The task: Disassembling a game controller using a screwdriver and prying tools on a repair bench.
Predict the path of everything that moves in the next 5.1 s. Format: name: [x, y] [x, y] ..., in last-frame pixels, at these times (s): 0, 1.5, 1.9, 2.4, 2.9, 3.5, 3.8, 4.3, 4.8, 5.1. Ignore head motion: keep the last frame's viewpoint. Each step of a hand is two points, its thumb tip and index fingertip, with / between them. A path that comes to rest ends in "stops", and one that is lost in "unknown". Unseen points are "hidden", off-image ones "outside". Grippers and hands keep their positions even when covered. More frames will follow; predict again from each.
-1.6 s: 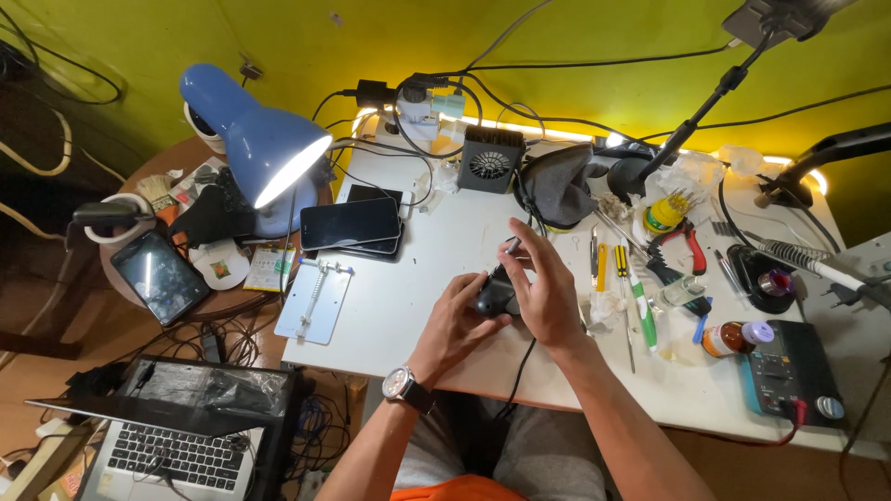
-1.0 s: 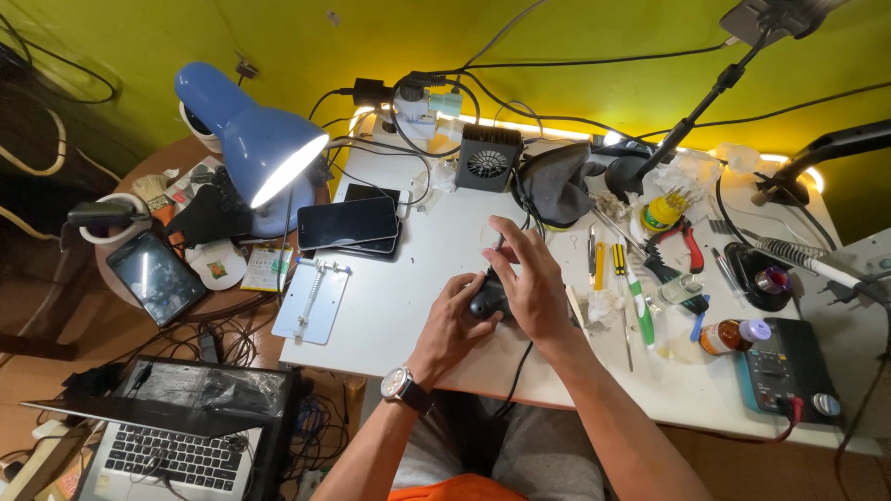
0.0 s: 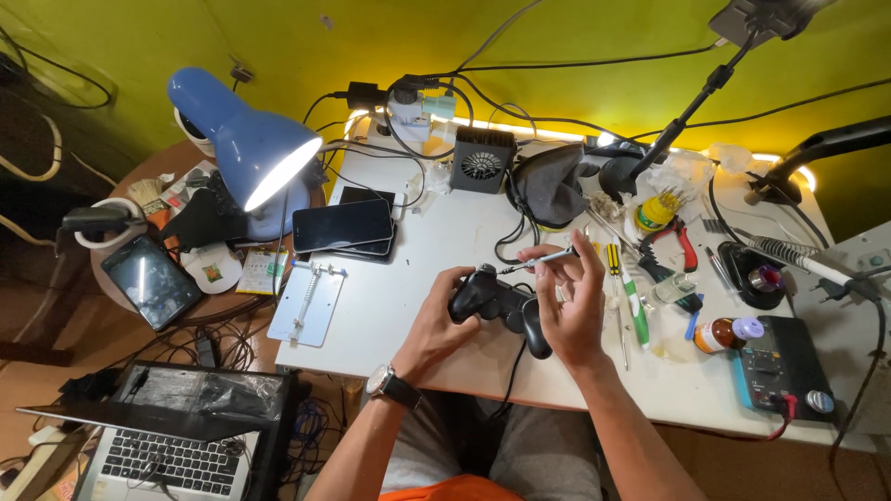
black wired game controller: [504, 305] [476, 296] [480, 295] [486, 294] [479, 296] [478, 296] [505, 301] [512, 301] stops
silver precision screwdriver: [540, 259] [480, 253] [493, 254] [508, 259] [488, 264] [482, 261] [560, 260] [595, 277] [576, 268] [571, 265]
left hand: [478, 317]/[473, 264] [502, 315]/[478, 266] [499, 314]/[476, 265] [497, 316]/[474, 265] [502, 315]/[477, 263] [500, 314]/[476, 263] [496, 319]/[467, 264] [505, 320]/[472, 262] stops
right hand: [545, 268]/[578, 231] [473, 261]/[476, 228] [486, 262]/[498, 229] [498, 264]/[528, 234] [480, 267]/[491, 242] [482, 268]/[488, 236] [553, 264]/[622, 234] [590, 282]/[639, 259] [572, 273]/[603, 246] [560, 266]/[587, 240]

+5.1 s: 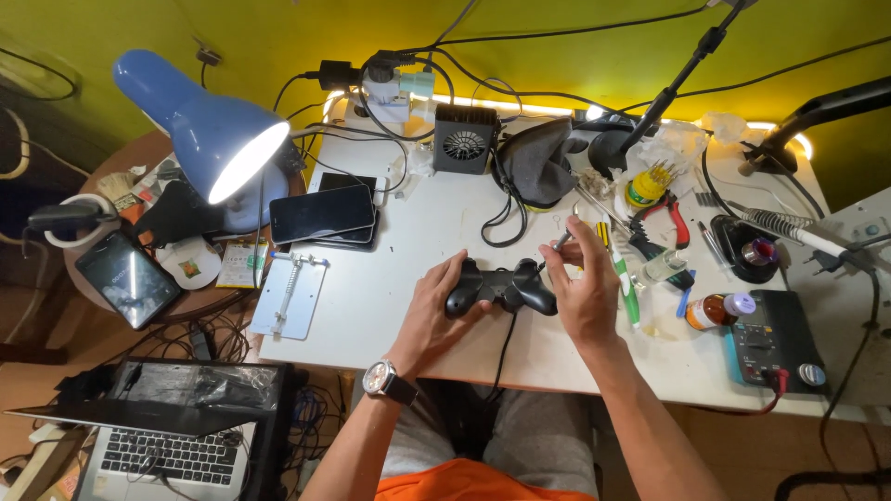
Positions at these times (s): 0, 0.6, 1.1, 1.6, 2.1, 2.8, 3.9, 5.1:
black wired game controller: [500, 285] [498, 285] [500, 285] [498, 288] [501, 289] [502, 287] [499, 285] [573, 285]
silver precision screwdriver: [558, 246] [562, 245] [564, 247] [633, 297] [613, 325] [602, 322] [583, 335] hidden
left hand: [492, 303]/[466, 248] [491, 303]/[464, 248] [492, 303]/[465, 249] [490, 309]/[467, 244] [486, 313]/[471, 248] [486, 313]/[472, 249] [484, 307]/[464, 251] [549, 295]/[534, 242]
right hand: [547, 247]/[574, 220] [555, 252]/[584, 216] [558, 254]/[589, 221] [621, 305]/[707, 279] [606, 333]/[665, 321] [593, 330]/[640, 317] [576, 340]/[613, 329] [642, 285]/[639, 271]

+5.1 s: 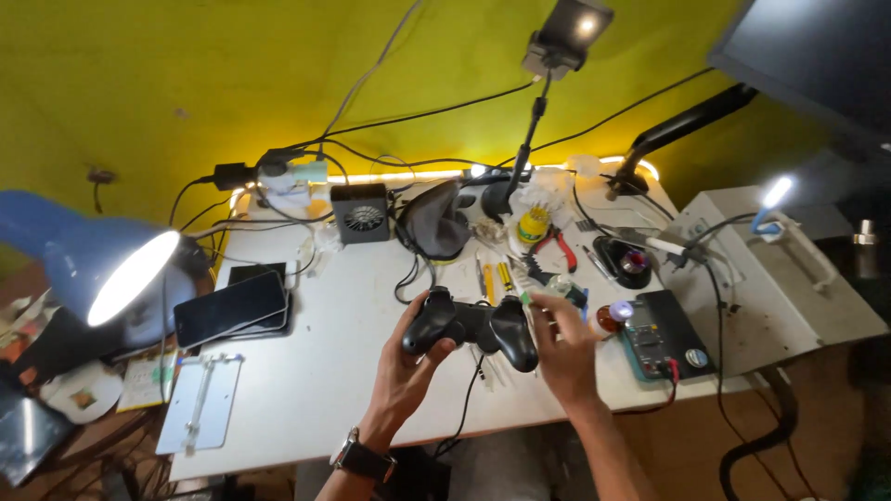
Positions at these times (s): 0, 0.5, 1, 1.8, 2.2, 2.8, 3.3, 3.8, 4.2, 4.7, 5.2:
black wired game controller: [472, 324] [678, 275] [755, 248] [735, 269] [739, 279] [730, 316] [737, 318] [742, 320] [742, 312] [744, 313] [714, 265]
blue flexible USB light: [768, 206] [768, 206] [805, 216] [748, 247] [749, 247] [747, 250] [751, 249] [750, 253] [750, 252] [752, 250] [763, 253]
left hand: [450, 338]/[433, 292] [651, 286]/[635, 229] [739, 247]/[728, 208] [722, 268]/[734, 238] [725, 268]/[733, 245] [724, 305]/[743, 287] [726, 304]/[730, 297] [733, 299]/[733, 293] [740, 294]/[738, 293] [740, 292]/[744, 283] [706, 253]/[715, 228]
right hand: [535, 311]/[531, 298] [770, 219]/[825, 193] [802, 213]/[794, 199] [760, 250]/[749, 231] [754, 257]/[750, 232] [750, 260]/[739, 235] [756, 257]/[744, 236] [756, 259]/[741, 245] [750, 263]/[740, 248] [762, 258]/[742, 250] [774, 262]/[752, 254]

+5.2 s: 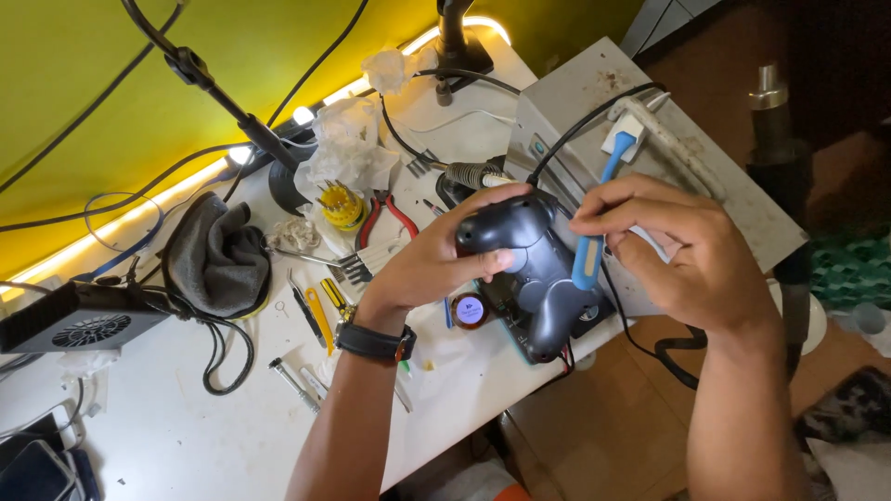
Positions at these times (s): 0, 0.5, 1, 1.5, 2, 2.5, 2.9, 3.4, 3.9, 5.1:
black wired game controller: [533, 264] [518, 253] [509, 256] [240, 402] [185, 479] [243, 463] [229, 465] [235, 459] [235, 458] [240, 451]
silver precision screwdriver: [295, 385] [295, 385] [295, 385] [295, 385] [331, 419] [130, 458] outside outside stops
blue flexible USB light: [597, 220] [600, 228] [596, 196] [615, 210] hidden hidden hidden hidden hidden hidden
left hand: [514, 256]/[529, 190] [493, 231]/[504, 174] [480, 247]/[485, 177] [192, 432]/[177, 354] outside/[128, 459] [226, 483]/[197, 436] [251, 483]/[196, 455] [265, 481]/[208, 437] [267, 479]/[214, 436] [268, 466]/[224, 429]
right hand: [612, 237]/[580, 233] [606, 245]/[593, 254] [611, 229]/[594, 156] [646, 247]/[664, 189] [320, 400]/[305, 365] [183, 414]/[124, 374] [118, 483]/[58, 459] [142, 477]/[83, 466] [140, 481]/[80, 472] [136, 475]/[78, 467]

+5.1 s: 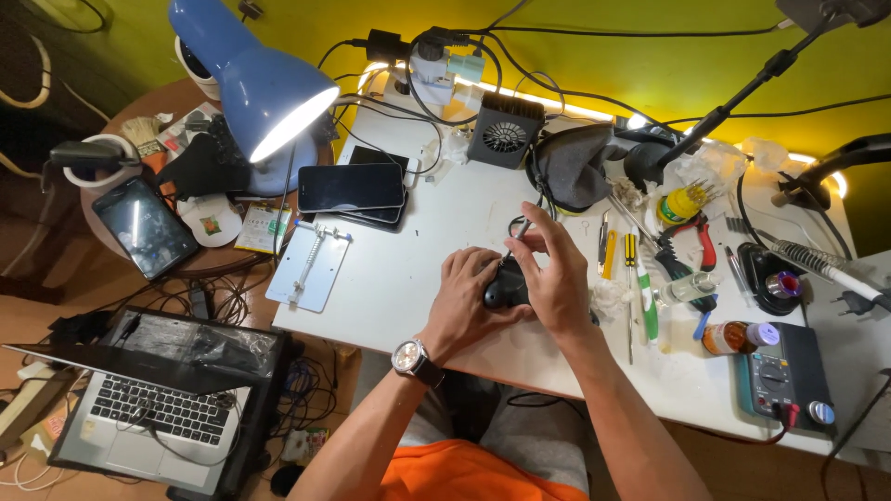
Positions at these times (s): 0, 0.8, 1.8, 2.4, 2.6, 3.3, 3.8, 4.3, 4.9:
right hand: [512, 239]/[528, 204] [512, 253]/[530, 209] [507, 250]/[525, 206] [513, 247]/[536, 207] [506, 249]/[522, 207] [517, 253]/[534, 209] [531, 245]/[563, 201] [503, 252]/[509, 213] [531, 249]/[559, 207]

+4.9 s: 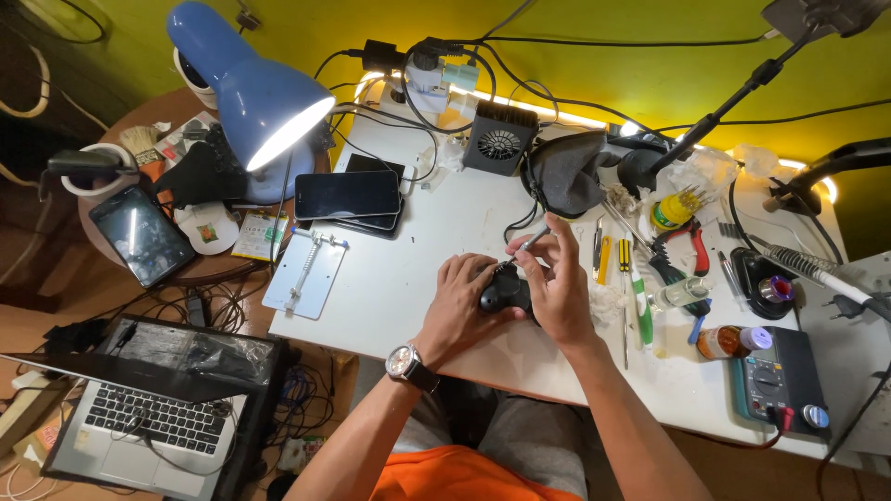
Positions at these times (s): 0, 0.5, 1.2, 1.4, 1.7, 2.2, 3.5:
silver precision screwdriver: [529, 244] [534, 244] [517, 240] [513, 237] [522, 231] [508, 232] [523, 243]
right hand: [526, 254]/[553, 213] [525, 254]/[563, 217] [512, 251]/[528, 209] [510, 249]/[522, 202] [518, 243]/[538, 193] [509, 243]/[515, 195] [505, 252]/[532, 219]

